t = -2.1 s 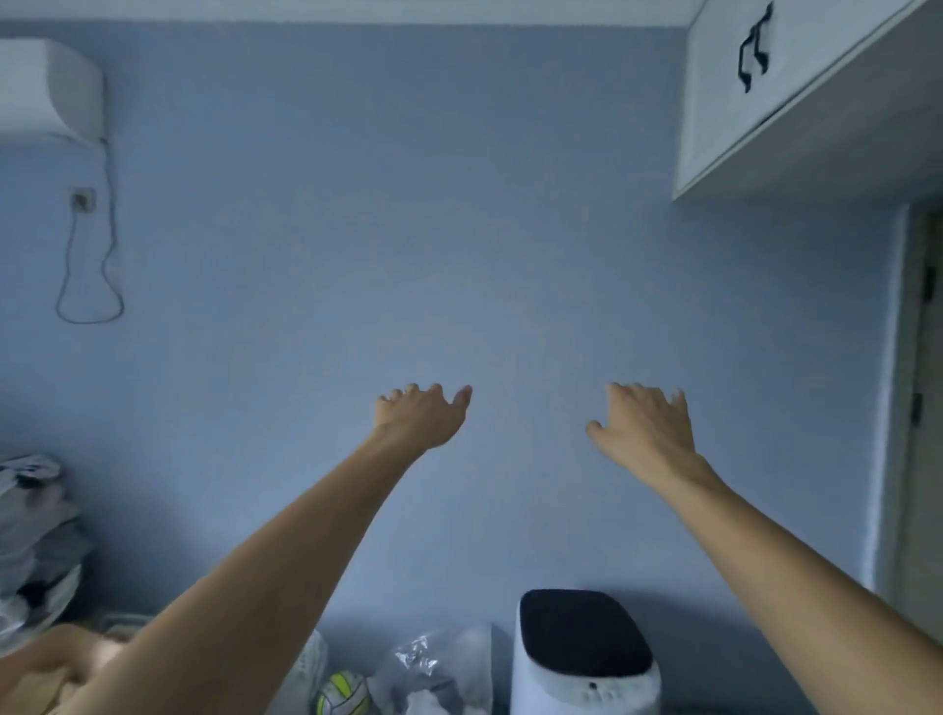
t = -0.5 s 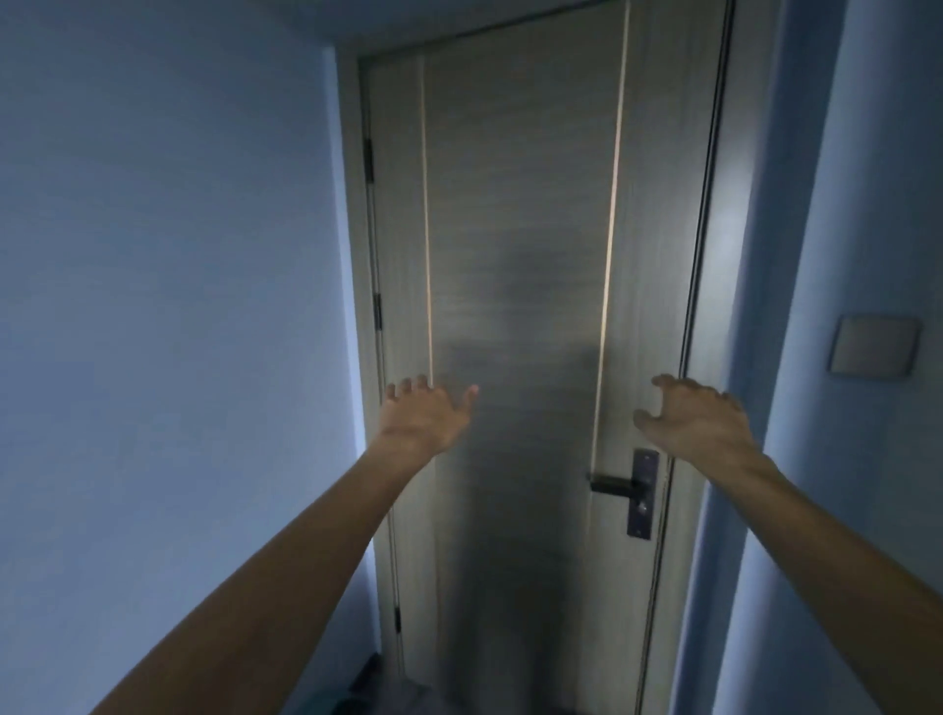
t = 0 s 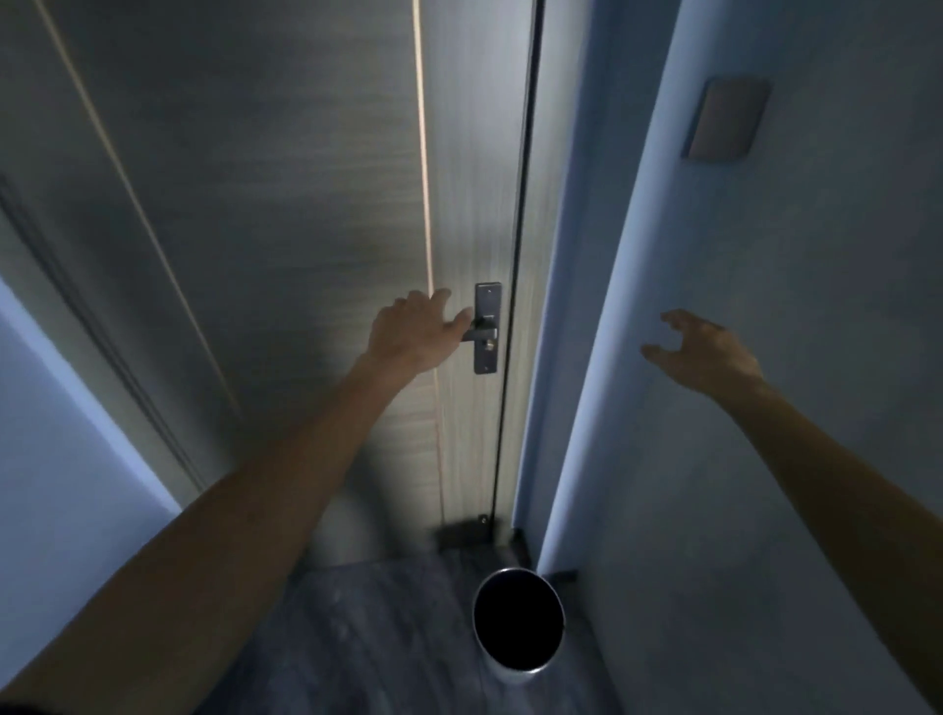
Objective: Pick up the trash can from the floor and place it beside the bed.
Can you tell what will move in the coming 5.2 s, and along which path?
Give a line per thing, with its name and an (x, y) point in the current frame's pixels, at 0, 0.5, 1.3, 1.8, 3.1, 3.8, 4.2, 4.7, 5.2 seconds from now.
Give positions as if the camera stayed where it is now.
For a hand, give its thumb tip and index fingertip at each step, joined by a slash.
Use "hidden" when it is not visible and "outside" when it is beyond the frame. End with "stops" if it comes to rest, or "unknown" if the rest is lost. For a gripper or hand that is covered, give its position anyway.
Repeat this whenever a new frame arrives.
white trash can with black interior: (517, 625) (517, 625) (517, 625) (518, 616) (645, 487) (892, 699) hidden hidden hidden
left hand: (468, 306)/(445, 290) (511, 489)/(495, 464) (480, 616)/(480, 572) (474, 633)/(485, 575) (572, 468)/(603, 399) (767, 549)/(932, 464) unknown
right hand: (639, 344)/(659, 313) (626, 502)/(637, 468) (542, 659)/(569, 611) (532, 661)/(562, 610) (658, 536)/(735, 481) outside unknown

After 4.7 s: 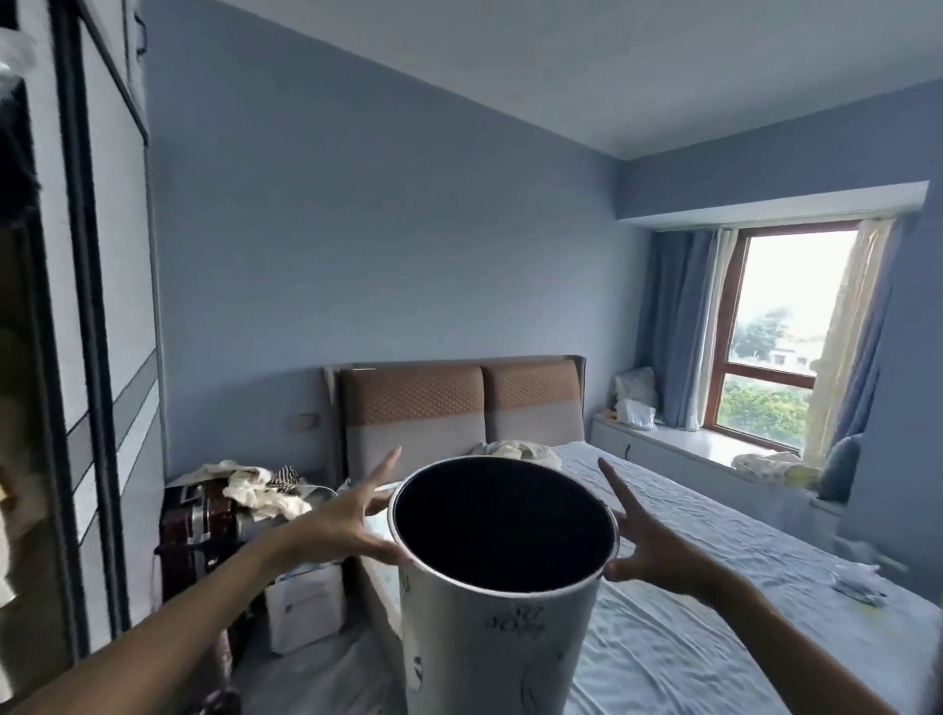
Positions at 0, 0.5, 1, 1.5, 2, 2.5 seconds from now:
white trash can with black interior: (501, 590) (404, 459) (359, 421) (344, 413) (330, 457) (332, 546)
left hand: (407, 567)/(397, 443) (350, 442)/(348, 384) (324, 407)/(314, 373) (323, 408)/(305, 387) (311, 473)/(302, 449) (313, 570)/(302, 541)
right hand: (589, 574)/(595, 456) (451, 448)/(464, 387) (395, 407)/(401, 373) (372, 406)/(371, 382) (352, 464)/(355, 439) (354, 549)/(353, 535)

